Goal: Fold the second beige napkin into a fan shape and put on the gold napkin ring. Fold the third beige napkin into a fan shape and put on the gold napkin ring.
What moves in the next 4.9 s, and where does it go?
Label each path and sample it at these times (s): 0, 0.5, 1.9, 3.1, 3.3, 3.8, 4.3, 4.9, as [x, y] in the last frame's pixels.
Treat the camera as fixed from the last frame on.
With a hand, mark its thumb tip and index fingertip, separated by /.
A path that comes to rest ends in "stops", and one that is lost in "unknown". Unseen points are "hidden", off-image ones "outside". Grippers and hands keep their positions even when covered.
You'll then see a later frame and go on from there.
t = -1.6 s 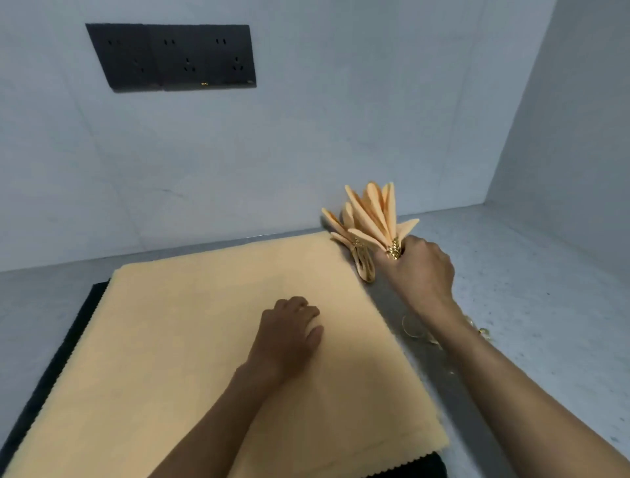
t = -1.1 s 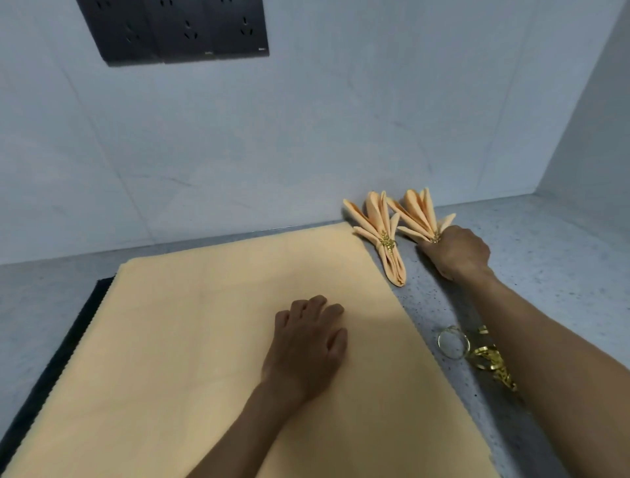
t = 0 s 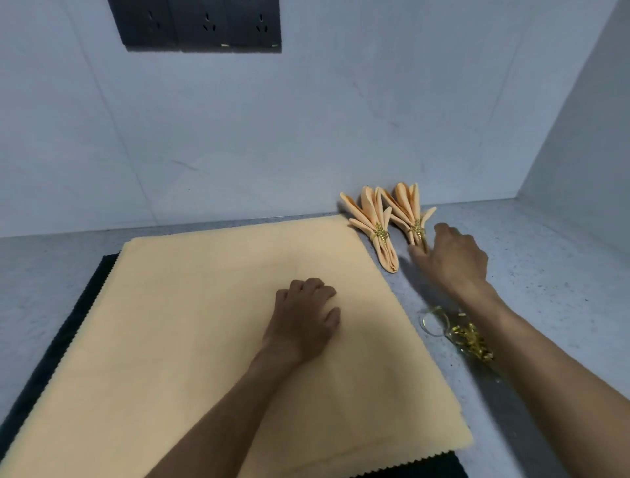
beige cloth napkin: [241, 330] [241, 330] [258, 414] [254, 418] [267, 398] [264, 394] [262, 387] [268, 381]
left hand: [334, 309]/[335, 297] outside/[253, 415] [79, 459]/outside outside/[138, 462] [123, 413]/[148, 366] [98, 356]/[102, 356] [94, 341]/[103, 337] [122, 375]/[131, 383]
right hand: [411, 249]/[432, 244] [314, 437]/[314, 402] [397, 392]/[391, 402] [339, 450]/[332, 427] [366, 363]/[345, 338] [370, 314]/[370, 323] [370, 301]/[367, 310] [367, 297]/[370, 296]

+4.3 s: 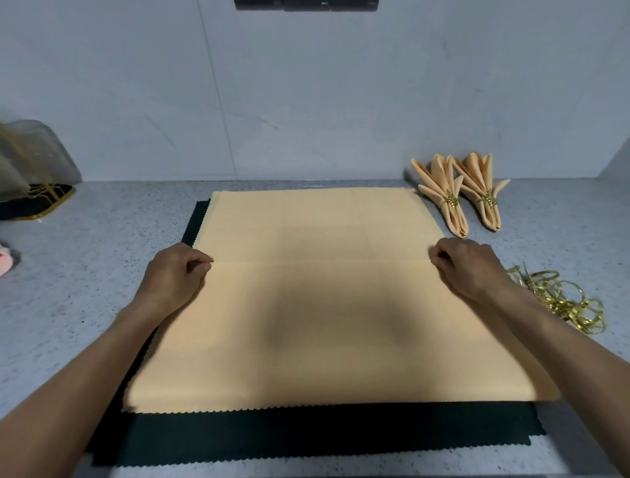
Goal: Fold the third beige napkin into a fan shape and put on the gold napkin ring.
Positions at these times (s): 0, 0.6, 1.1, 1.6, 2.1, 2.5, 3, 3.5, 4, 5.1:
beige cloth napkin: [332, 323] [333, 322] [336, 332] [342, 340] [341, 334] [341, 330] [338, 329] [343, 337] [346, 349] [349, 343]
left hand: [204, 264]/[210, 263] [247, 283]/[248, 293] [283, 393]/[272, 338] [214, 411]/[197, 345] [213, 399]/[190, 358] [216, 373]/[197, 350] [219, 279]/[209, 260] [295, 350]/[299, 349] [134, 427]/[150, 406] [245, 363]/[232, 323]
right hand: [440, 258]/[438, 265] [438, 254]/[441, 254] [351, 384]/[358, 332] [430, 372]/[442, 322] [269, 380]/[275, 326] [320, 373]/[323, 320] [321, 375]/[324, 319] [300, 323]/[305, 318] [309, 350]/[300, 354] [316, 382]/[311, 388]

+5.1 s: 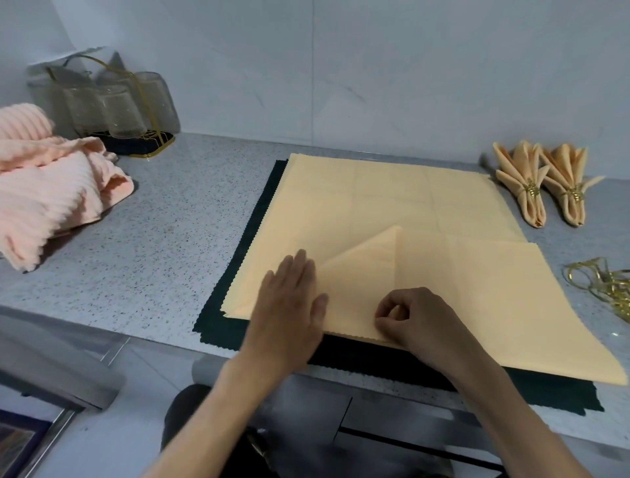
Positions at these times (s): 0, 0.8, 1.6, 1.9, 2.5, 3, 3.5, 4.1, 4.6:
beige cloth napkin: [418, 291] [425, 293] [418, 291] [407, 300] [403, 299] [410, 285] [354, 290] [355, 284] [352, 284]
left hand: [323, 291]/[311, 260] [371, 323]/[344, 264] [374, 325]/[345, 267] [373, 327]/[344, 268] [425, 349]/[420, 297] [328, 221]/[332, 221] [258, 249]/[261, 258] [307, 232]/[317, 230] [313, 231]/[313, 236]
right hand: [381, 320]/[377, 323] [388, 233]/[391, 223] [492, 266]/[493, 275] [413, 317]/[419, 324] [428, 346]/[414, 335] [540, 213]/[527, 209] [412, 250]/[418, 249] [397, 251]/[393, 245] [374, 248]/[369, 240]

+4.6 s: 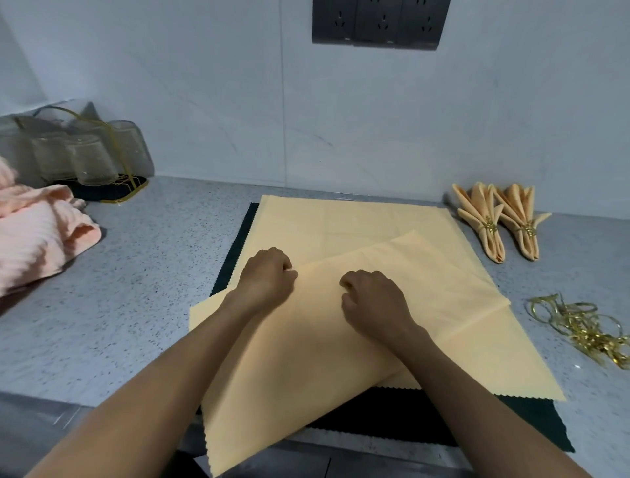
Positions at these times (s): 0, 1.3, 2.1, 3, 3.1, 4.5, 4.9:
beige cloth napkin: [327, 330] [360, 302] [369, 321] [371, 356] [370, 326] [362, 331] [359, 321]
left hand: [287, 276]/[286, 282] [228, 275]/[239, 275] [325, 381]/[350, 357] [273, 323]/[274, 326] [272, 283]/[275, 289] [267, 285]/[267, 285] [265, 261]/[265, 265]
right hand: [347, 291]/[342, 283] [491, 298]/[475, 298] [385, 415]/[378, 383] [500, 359]/[489, 355] [487, 317]/[476, 315] [442, 298]/[436, 284] [442, 271]/[439, 264]

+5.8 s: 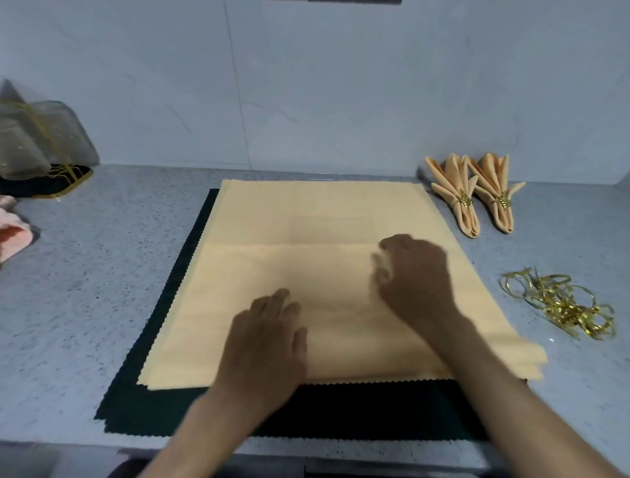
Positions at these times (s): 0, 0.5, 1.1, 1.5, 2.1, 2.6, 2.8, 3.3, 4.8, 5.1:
beige cloth napkin: [330, 307] [338, 312] [332, 306] [335, 307] [334, 308] [337, 308] [337, 308] [345, 306] [350, 321] [351, 323]
left hand: [301, 320]/[301, 307] [327, 393]/[314, 318] [280, 374]/[299, 323] [293, 369]/[293, 335] [242, 351]/[233, 308] [242, 365]/[227, 312] [238, 307]/[229, 297] [229, 258]/[223, 250] [151, 379]/[157, 369] [152, 380]/[155, 379]
right hand: [374, 274]/[374, 255] [392, 391]/[380, 333] [405, 371]/[388, 350] [364, 361]/[369, 337] [453, 360]/[460, 320] [280, 335]/[293, 290] [270, 341]/[284, 300] [274, 340]/[288, 326] [322, 354]/[318, 352] [328, 358]/[321, 357]

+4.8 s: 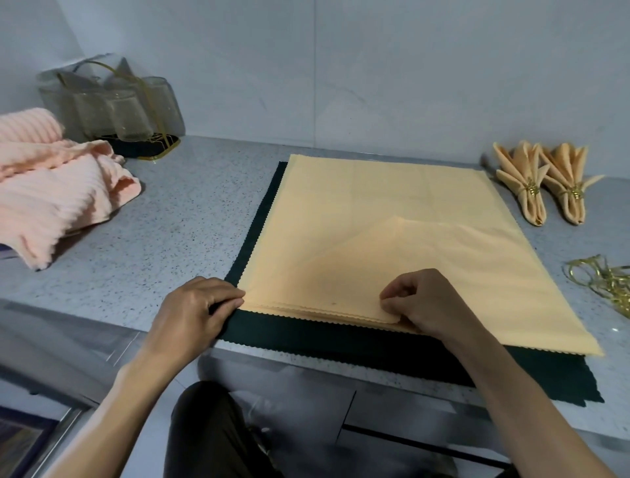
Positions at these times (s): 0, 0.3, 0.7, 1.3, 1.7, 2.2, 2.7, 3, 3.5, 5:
beige cloth napkin: [413, 278] [413, 280] [413, 278] [413, 278] [413, 280] [415, 279] [412, 283] [399, 283] stops
left hand: [243, 302]/[245, 298] [241, 306]/[243, 306] [323, 281]/[314, 255] [363, 299]/[342, 255] [373, 308]/[348, 255] [375, 305]/[349, 256] [373, 306]/[346, 256] [373, 306]/[346, 258] [407, 320]/[408, 282] [406, 319]/[420, 296]
right hand: [383, 306]/[380, 303] [387, 310]/[383, 307] [385, 309]/[384, 309] [351, 245]/[363, 224] [439, 235]/[436, 210] [493, 243]/[497, 226] [445, 276]/[446, 273] [411, 310]/[410, 304] [432, 336]/[422, 290] [519, 299]/[524, 287]

